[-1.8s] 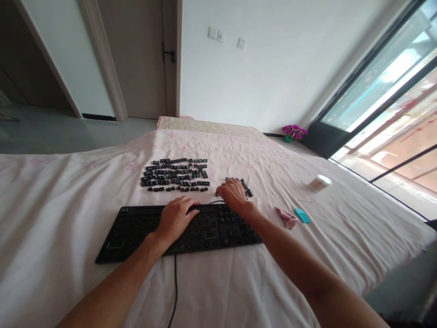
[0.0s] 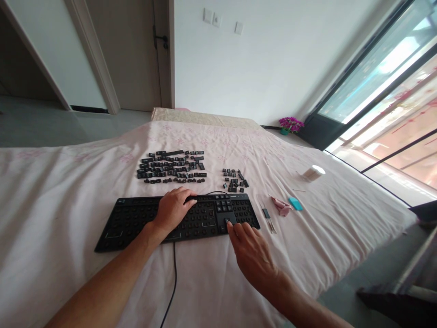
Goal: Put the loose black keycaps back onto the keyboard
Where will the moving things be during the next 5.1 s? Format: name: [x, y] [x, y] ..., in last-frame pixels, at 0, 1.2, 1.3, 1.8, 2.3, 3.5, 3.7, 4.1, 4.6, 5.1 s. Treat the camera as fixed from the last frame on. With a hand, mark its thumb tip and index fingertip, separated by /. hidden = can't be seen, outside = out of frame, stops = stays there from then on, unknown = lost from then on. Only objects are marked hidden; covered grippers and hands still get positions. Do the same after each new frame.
black arrow keycap: [225, 186] [225, 186] [225, 186] [223, 186] [221, 187] [235, 225] stops
right hand: [241, 238]/[229, 224] [225, 182]/[222, 184] [223, 183]/[222, 182] [228, 184]/[222, 186] [222, 186]/[221, 186] [239, 225]/[235, 226] [239, 227]/[235, 229] [238, 228]/[233, 225] [247, 240]/[232, 223] [250, 187]/[244, 186]

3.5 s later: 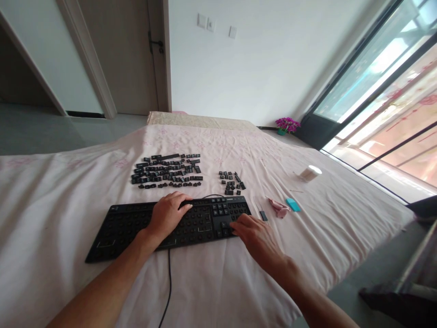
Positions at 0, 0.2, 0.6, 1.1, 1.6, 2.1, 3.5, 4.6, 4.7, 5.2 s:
black square keycap: [221, 173] [221, 173] [221, 173] [221, 173] [221, 173] [222, 171] [231, 200] [231, 201] [228, 199] [207, 196]
left hand: [190, 205]/[191, 200] [190, 205]/[191, 201] [189, 205]/[191, 200] [189, 205]/[191, 200] [194, 202]/[193, 202] [193, 197]/[193, 202] [194, 198]/[191, 202] [195, 198]/[194, 199] [200, 196]/[200, 195] [207, 194]/[208, 198]
right hand: [235, 229]/[231, 230] [235, 231]/[232, 233] [235, 233]/[229, 230] [244, 245]/[228, 227] [246, 190]/[240, 188] [222, 171]/[221, 170] [234, 202]/[230, 204] [235, 201]/[230, 201] [231, 200]/[226, 200] [211, 197]/[203, 192]

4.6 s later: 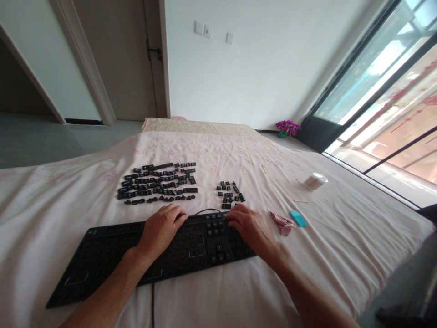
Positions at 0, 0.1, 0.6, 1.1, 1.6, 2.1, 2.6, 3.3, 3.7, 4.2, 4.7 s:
black square keycap: [227, 219] [224, 218] [198, 217] [197, 214] [228, 215] [227, 221] stops
left hand: [186, 215]/[186, 216] [191, 215]/[192, 212] [197, 215]/[200, 217] [196, 212]/[199, 215] [186, 209]/[188, 208] [181, 212]/[182, 216] stops
right hand: [231, 219]/[226, 219] [227, 218]/[221, 218] [202, 218]/[192, 212] [201, 216]/[193, 211] [230, 217]/[227, 216] [231, 222]/[226, 221] [230, 223]/[229, 231] [232, 186]/[227, 185] [226, 182]/[223, 182] [223, 181]/[222, 181] [222, 180]/[223, 183]

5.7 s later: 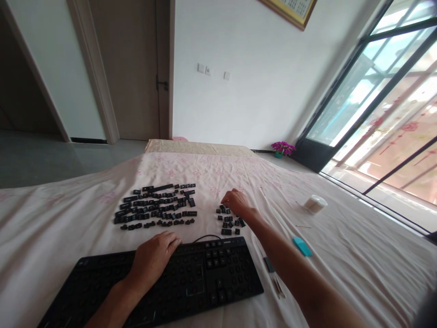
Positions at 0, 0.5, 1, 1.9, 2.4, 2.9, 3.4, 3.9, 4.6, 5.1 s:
black square keycap: [223, 205] [221, 204] [211, 203] [180, 222] [171, 217] [170, 218] [181, 224] [208, 225] [232, 250] [234, 250]
left hand: [179, 239]/[180, 246] [179, 239]/[180, 246] [181, 232]/[186, 226] [177, 224]/[182, 218] [168, 216]/[171, 215] [169, 218]/[169, 219] [182, 225]/[177, 218] [187, 231]/[187, 223] [182, 243]/[183, 244] [182, 243]/[183, 246]
right hand: [225, 203]/[222, 203] [224, 204]/[222, 204] [212, 201]/[211, 203] [179, 219]/[182, 226] [179, 220]/[174, 224] [174, 221]/[169, 215] [183, 225]/[174, 222] [211, 226]/[205, 224] [237, 251]/[231, 249] [246, 264]/[230, 248]

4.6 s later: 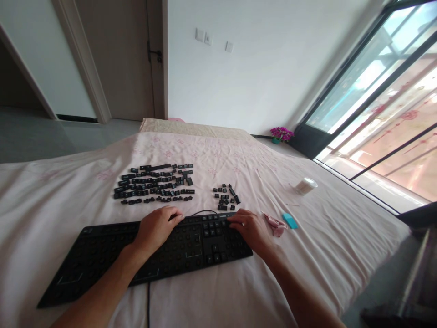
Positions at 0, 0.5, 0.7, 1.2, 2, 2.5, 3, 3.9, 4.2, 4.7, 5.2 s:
black square keycap: [224, 186] [224, 186] [224, 186] [224, 186] [223, 181] [184, 201] [195, 204] [236, 222] stops
left hand: [182, 215]/[182, 217] [182, 216]/[183, 218] [182, 216]/[183, 219] [182, 215]/[183, 219] [182, 216]/[183, 218] [184, 198]/[191, 198] [186, 201]/[194, 203] [181, 214]/[182, 217] stops
right hand: [232, 223]/[227, 221] [240, 234]/[225, 221] [241, 236]/[225, 224] [228, 182]/[224, 181] [224, 181]/[222, 182] [188, 202]/[182, 200] [198, 203]/[192, 201] [236, 223]/[232, 221] [236, 224]/[235, 228] [243, 233]/[233, 219] [238, 223]/[234, 224]

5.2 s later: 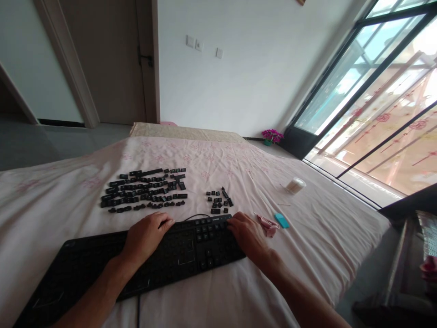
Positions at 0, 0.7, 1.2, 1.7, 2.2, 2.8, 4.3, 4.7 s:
black square keycap: [228, 222] [197, 231] [191, 226] [191, 227] [190, 226] [189, 227] [193, 230] [191, 240]
left hand: [173, 221]/[174, 223] [196, 231]/[200, 224] [189, 226]/[191, 224] [194, 229]/[194, 224] [191, 230]/[192, 219] [188, 231]/[189, 217] [192, 232]/[193, 221] [196, 244]/[195, 215]
right hand: [231, 226]/[227, 227] [199, 231]/[197, 234] [195, 225]/[191, 232] [192, 229]/[190, 230] [193, 229]/[190, 231] [196, 227]/[191, 232] [198, 235]/[189, 229] [196, 245]/[186, 242]

